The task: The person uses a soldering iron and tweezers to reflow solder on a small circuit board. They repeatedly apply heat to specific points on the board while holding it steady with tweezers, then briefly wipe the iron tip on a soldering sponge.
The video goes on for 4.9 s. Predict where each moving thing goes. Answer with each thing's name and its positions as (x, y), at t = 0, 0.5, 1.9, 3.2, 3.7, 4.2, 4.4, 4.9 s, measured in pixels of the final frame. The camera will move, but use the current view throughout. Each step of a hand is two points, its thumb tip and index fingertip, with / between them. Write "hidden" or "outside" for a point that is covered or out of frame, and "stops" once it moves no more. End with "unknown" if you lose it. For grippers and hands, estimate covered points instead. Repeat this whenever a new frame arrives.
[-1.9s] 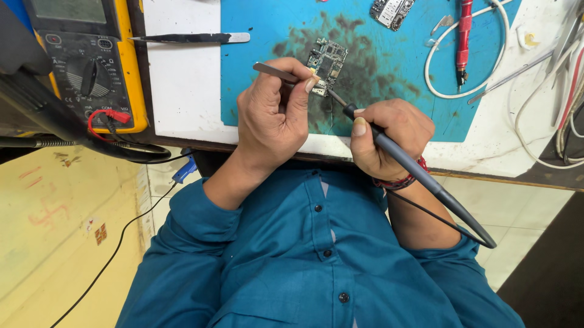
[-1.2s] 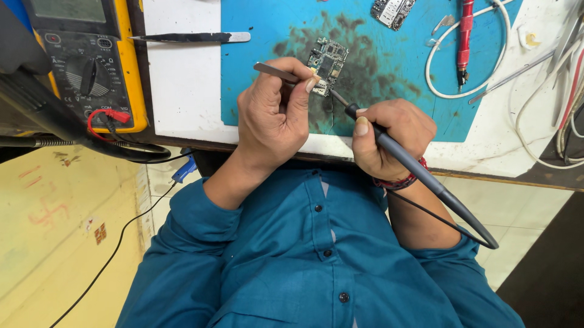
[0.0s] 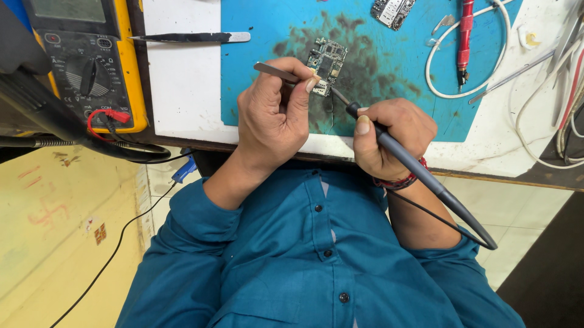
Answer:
gray soldering iron: (395, 149) (403, 138) (394, 121) (394, 118) (384, 115) (388, 109) (397, 103) (390, 104)
silver metal tweezers: (286, 76) (292, 62) (283, 42) (293, 50) (281, 47) (281, 37) (287, 30) (283, 32)
small dark circuit board: (326, 66) (334, 51) (324, 30) (326, 33) (315, 29) (321, 23) (328, 15) (323, 18)
left hand: (312, 77)/(307, 71) (319, 64)/(313, 60) (309, 44)/(306, 39) (316, 51)/(313, 47) (305, 48)/(302, 44) (308, 35)/(305, 30) (313, 32)/(310, 26) (308, 33)/(304, 26)
right hand: (362, 113)/(367, 115) (368, 101)/(374, 103) (359, 84)/(365, 86) (361, 84)/(366, 85) (351, 81)/(356, 83) (356, 74)/(363, 76) (363, 70)/(367, 72) (356, 70)/(361, 72)

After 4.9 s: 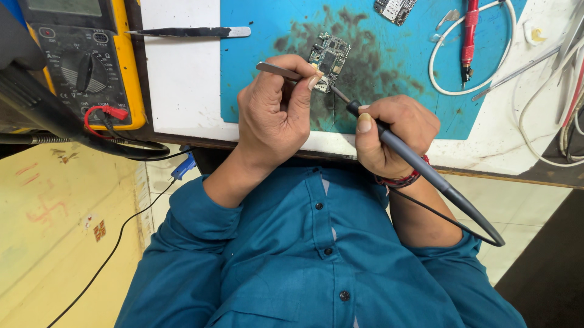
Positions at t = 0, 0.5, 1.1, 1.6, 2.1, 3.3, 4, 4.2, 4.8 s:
gray soldering iron: (397, 146) (400, 146) (399, 159) (414, 169) (430, 182) (438, 189) (427, 173) (427, 172) (435, 175)
silver metal tweezers: (287, 74) (292, 75) (288, 87) (293, 89) (296, 94) (299, 101) (301, 94) stops
small dark circuit board: (328, 60) (333, 62) (329, 73) (339, 75) (348, 77) (352, 85) (349, 79) (348, 78) (354, 76)
left hand: (312, 74)/(309, 68) (318, 77)/(315, 71) (314, 87)/(311, 83) (321, 93)/(318, 89) (331, 95)/(327, 90) (333, 103)/(329, 98) (332, 95)/(328, 91) stops
right hand: (362, 109)/(367, 111) (365, 110)/(372, 112) (365, 121)/(370, 125) (377, 129)/(383, 131) (388, 136)/(394, 141) (392, 141)/(402, 147) (386, 131)/(395, 136) (386, 131)/(394, 135) (392, 131)/(400, 136)

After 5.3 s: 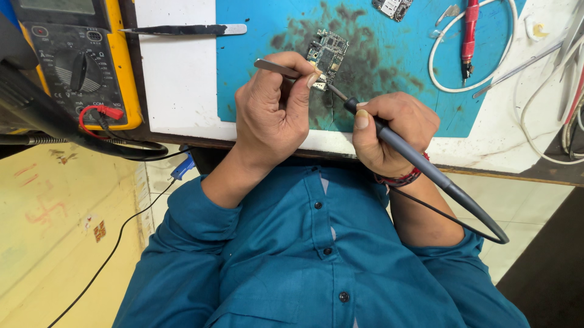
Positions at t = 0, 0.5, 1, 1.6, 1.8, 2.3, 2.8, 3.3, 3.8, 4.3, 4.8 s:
gray soldering iron: (396, 142) (401, 144) (408, 143) (398, 142) (398, 143) (398, 143) (401, 145) (401, 143) (401, 144) (408, 151) (409, 151)
right hand: (361, 105)/(367, 109) (370, 110)/(377, 104) (378, 109)/(384, 104) (364, 110)/(373, 112) (365, 110)/(372, 112) (364, 110)/(373, 112) (366, 110)/(375, 114) (365, 109)/(374, 113) (366, 109)/(375, 113) (370, 112)/(380, 116) (370, 113)/(380, 118)

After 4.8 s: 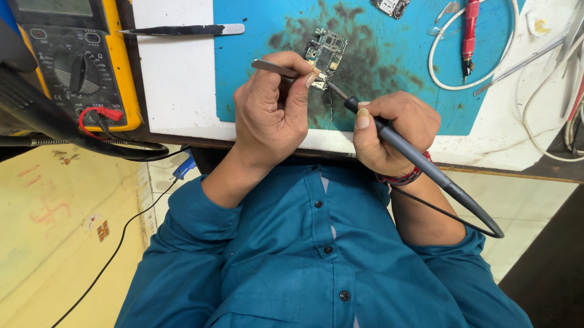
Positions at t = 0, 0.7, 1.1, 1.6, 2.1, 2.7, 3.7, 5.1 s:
gray soldering iron: (395, 140) (404, 145) (400, 143) (397, 143) (394, 144) (390, 147) (389, 146) (379, 153)
silver metal tweezers: (284, 71) (283, 70) (284, 72) (282, 75) (279, 75) (275, 78) (273, 76) (265, 84)
small dark circuit board: (324, 56) (328, 54) (327, 56) (325, 59) (323, 59) (319, 63) (316, 61) (307, 70)
left hand: (311, 73)/(308, 69) (312, 73)/(309, 69) (313, 74)/(309, 70) (311, 75)/(308, 71) (308, 76)/(304, 71) (304, 79)/(300, 75) (302, 78)/(298, 74) (294, 85)/(289, 79)
right hand: (362, 107)/(371, 111) (368, 109)/(378, 113) (366, 109)/(375, 113) (363, 110)/(372, 114) (360, 111)/(369, 114) (357, 114)/(366, 117) (355, 113)/(364, 117) (348, 119)/(356, 123)

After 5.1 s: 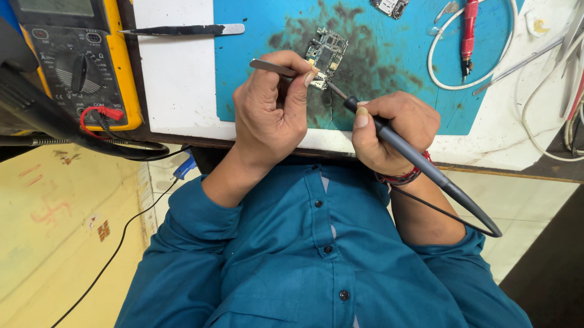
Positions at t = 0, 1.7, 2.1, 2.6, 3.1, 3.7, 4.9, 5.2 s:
gray soldering iron: (393, 139) (412, 147) (405, 133) (360, 88) (399, 113) (416, 119) (403, 138) (404, 138)
silver metal tweezers: (282, 70) hidden (238, 116) (240, 73) (275, 66) (284, 68) stops
small dark circuit board: (324, 56) (349, 70) (349, 70) (342, 57) (340, 50) (334, 42) stops
right hand: (363, 106)/(370, 110) (381, 119)/(398, 101) (365, 114)/(388, 78) (323, 77)/(373, 14) (375, 79)/(386, 57) (382, 86)/(400, 71) (361, 97)/(370, 98) (361, 98)/(371, 98)

